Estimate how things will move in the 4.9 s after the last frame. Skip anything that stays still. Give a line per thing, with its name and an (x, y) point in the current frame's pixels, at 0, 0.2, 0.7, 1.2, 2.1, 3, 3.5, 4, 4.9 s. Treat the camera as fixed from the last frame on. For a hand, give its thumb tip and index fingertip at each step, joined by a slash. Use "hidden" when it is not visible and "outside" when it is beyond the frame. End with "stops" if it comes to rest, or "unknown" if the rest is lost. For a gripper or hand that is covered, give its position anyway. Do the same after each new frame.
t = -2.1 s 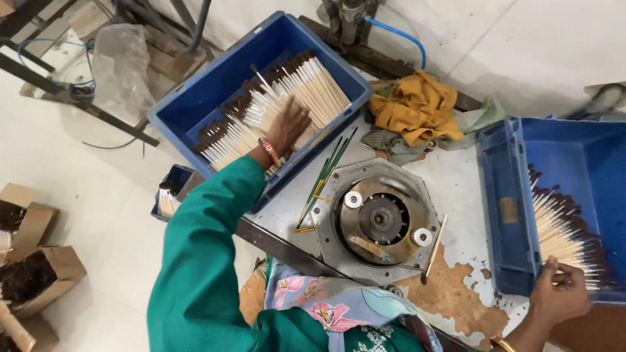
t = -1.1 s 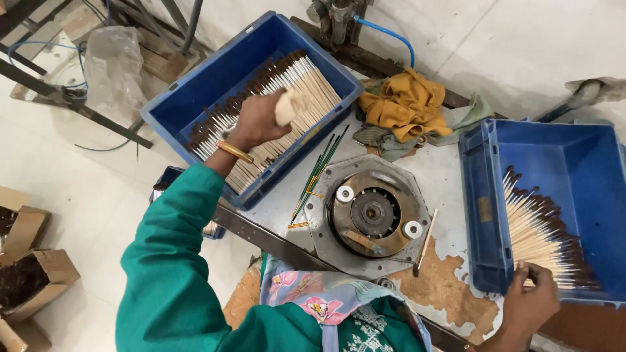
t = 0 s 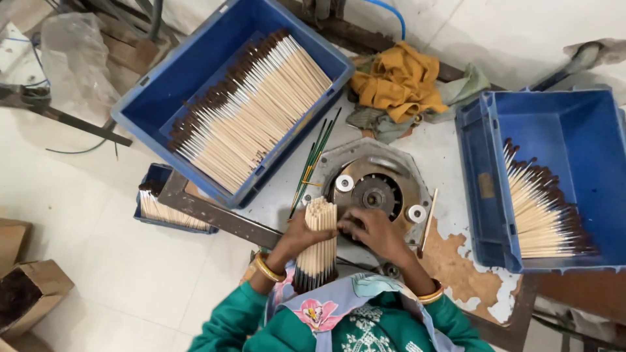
large bundle of wooden paintbrushes: (318, 242) (324, 246) (305, 254) (308, 255) (311, 251) (322, 247) (311, 250) (318, 244) (310, 252)
small bunch of wooden paintbrushes: hidden hidden (424, 223) (384, 215) (380, 210) (372, 228) (379, 210) (358, 227) (376, 214)
left hand: (335, 235)/(333, 214) (338, 247)/(341, 230) (308, 230)/(308, 219) (317, 238)/(312, 222) (324, 226)/(322, 214) (344, 243)/(342, 219) (323, 230)/(320, 220) (338, 240)/(330, 215) (320, 234)/(313, 214)
right hand: (344, 220)/(343, 209) (347, 231)/(347, 232) (429, 221)/(424, 218) (379, 215)/(385, 215) (379, 217)/(383, 217) (369, 234)/(363, 220) (380, 220)/(385, 214) (361, 237)/(356, 217) (378, 220)/(381, 205)

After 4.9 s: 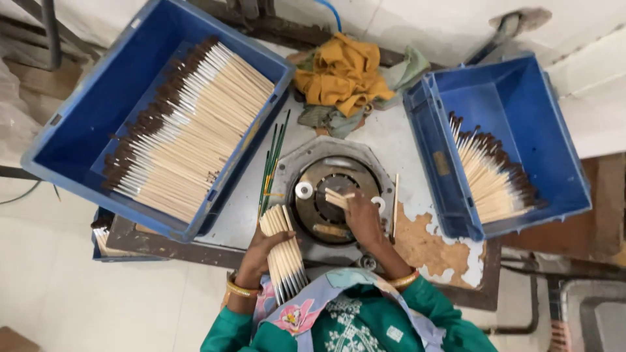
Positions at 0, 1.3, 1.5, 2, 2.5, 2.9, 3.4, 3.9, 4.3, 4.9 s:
small bunch of wooden paintbrushes: (344, 202) (348, 201) (328, 236) (344, 203) (351, 201) (352, 198) (341, 204) (344, 220) (343, 201) (326, 229)
left hand: (290, 235)/(281, 215) (296, 239)/(288, 220) (313, 248)/(308, 224) (282, 231)/(279, 224) (297, 243)/(291, 226) (296, 229)/(289, 221) (290, 234)/(284, 221) (311, 241)/(302, 218) (289, 231)/(282, 217) (309, 245)/(302, 216)
right hand: (347, 208)/(347, 193) (346, 207)/(349, 199) (321, 243)/(321, 228) (347, 210)/(348, 189) (349, 208)/(352, 197) (362, 203)/(358, 189) (341, 208)/(346, 193) (340, 225)/(327, 212) (350, 204)/(349, 189) (320, 236)/(320, 215)

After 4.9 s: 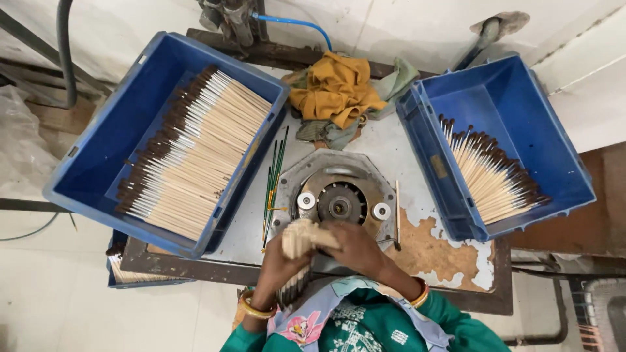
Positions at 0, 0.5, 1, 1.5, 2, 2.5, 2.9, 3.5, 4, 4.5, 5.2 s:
large bundle of wooden paintbrushes: (295, 258) (289, 260) (290, 258) (287, 267) (285, 266) (291, 262) (285, 265) (292, 261) (291, 261) (291, 262) (302, 270)
small bunch of wooden paintbrushes: (328, 239) (344, 213) (347, 208) (345, 211) (341, 211) (345, 227) (344, 213) (330, 232) (346, 213) (345, 211) (343, 229)
left hand: (313, 255)/(304, 227) (293, 244)/(291, 234) (297, 247)/(291, 229) (295, 240)/(292, 232) (290, 251)/(285, 240) (308, 248)/(301, 228) (293, 248)/(288, 235) (308, 256)/(302, 237) (295, 242)/(295, 233) (303, 252)/(294, 238) (318, 266)/(310, 242)
right hand: (323, 246)/(322, 226) (349, 219)/(348, 198) (347, 214)/(347, 203) (350, 218)/(349, 199) (342, 215)/(344, 199) (340, 239)/(336, 222) (346, 219)/(345, 198) (325, 240)/(320, 223) (351, 215)/(345, 204) (345, 213)/(347, 198) (330, 223)/(327, 222)

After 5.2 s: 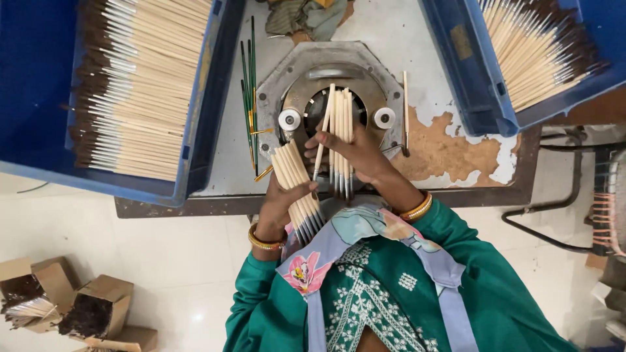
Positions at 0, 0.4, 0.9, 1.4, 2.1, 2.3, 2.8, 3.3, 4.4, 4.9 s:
large bundle of wooden paintbrushes: (296, 192) (299, 193) (302, 195) (297, 196) (282, 191) (287, 188) (277, 197) (281, 192) (286, 194) (287, 195)
small bunch of wooden paintbrushes: (338, 143) (338, 145) (336, 145) (329, 148) (535, 56) hidden hidden hidden hidden hidden
small bunch of wooden paintbrushes: hidden hidden hidden hidden hidden hidden (404, 113) (351, 121) (348, 123) (375, 120)
left hand: (313, 186)/(303, 160) (317, 188)/(310, 164) (322, 186)/(312, 160) (317, 190)/(305, 163) (289, 179)/(282, 168) (296, 179)/(286, 162) (276, 172)/(276, 162) (282, 173)/(275, 162) (290, 179)/(288, 168) (301, 187)/(293, 167)
right hand: (320, 137)/(318, 135) (323, 140)/(319, 128) (321, 143)/(315, 132) (316, 143)/(309, 133) (520, 99)/(511, 85) (471, 75)/(472, 53) (409, 110)/(413, 116) (347, 123)/(352, 121) (352, 130)/(351, 122) (359, 130)/(354, 127)

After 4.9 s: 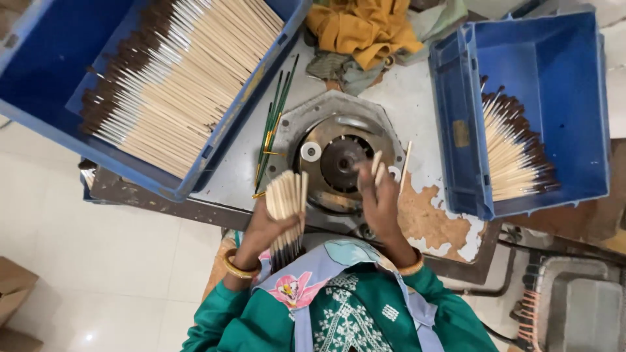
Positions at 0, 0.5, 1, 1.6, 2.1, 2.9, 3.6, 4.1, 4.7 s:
small bunch of wooden paintbrushes: (378, 169) (355, 172) (353, 169) (355, 175) (353, 172) (353, 171) (342, 194) (347, 167) (333, 199)
left hand: (301, 212)/(296, 192) (296, 196)/(293, 187) (296, 208)/(292, 194) (294, 196)/(294, 189) (293, 207)/(290, 195) (288, 199)/(287, 189) (305, 211)/(303, 194) (289, 199)/(285, 190) (310, 215)/(308, 192)
right hand: (363, 174)/(357, 171) (361, 179)/(359, 165) (357, 177)/(353, 160) (361, 181)/(358, 165) (356, 178)/(352, 162) (358, 177)/(358, 160) (346, 206)/(342, 189) (352, 176)/(358, 159) (329, 210)/(328, 201)

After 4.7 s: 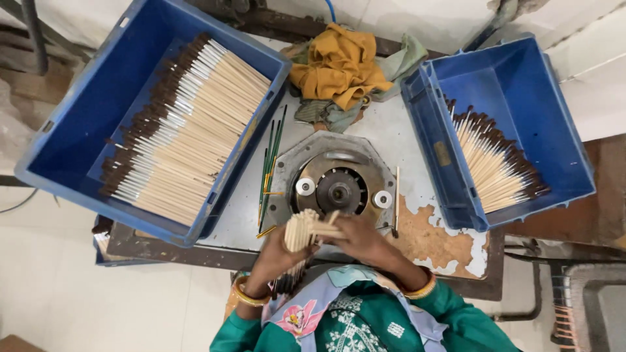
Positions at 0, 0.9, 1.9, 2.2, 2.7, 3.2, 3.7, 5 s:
large bundle of wooden paintbrushes: (296, 248) (282, 247) (283, 250) (292, 249) (286, 241) (286, 247) (304, 254) (289, 248)
small bunch of wooden paintbrushes: (331, 230) (348, 195) (342, 202) (334, 223) (349, 200) (344, 200) (336, 239) (350, 220)
left hand: (310, 247)/(306, 226) (292, 242)/(290, 231) (294, 239)/(292, 232) (310, 250)/(302, 233) (290, 232)/(292, 226) (297, 244)/(294, 233) (321, 255)/(317, 239) (305, 245)/(301, 231)
right hand: (328, 240)/(326, 232) (348, 200)/(347, 191) (344, 205)/(347, 189) (334, 231)/(325, 213) (357, 206)/(357, 188) (346, 204)/(344, 193) (329, 249)/(332, 239) (337, 231)/(336, 216)

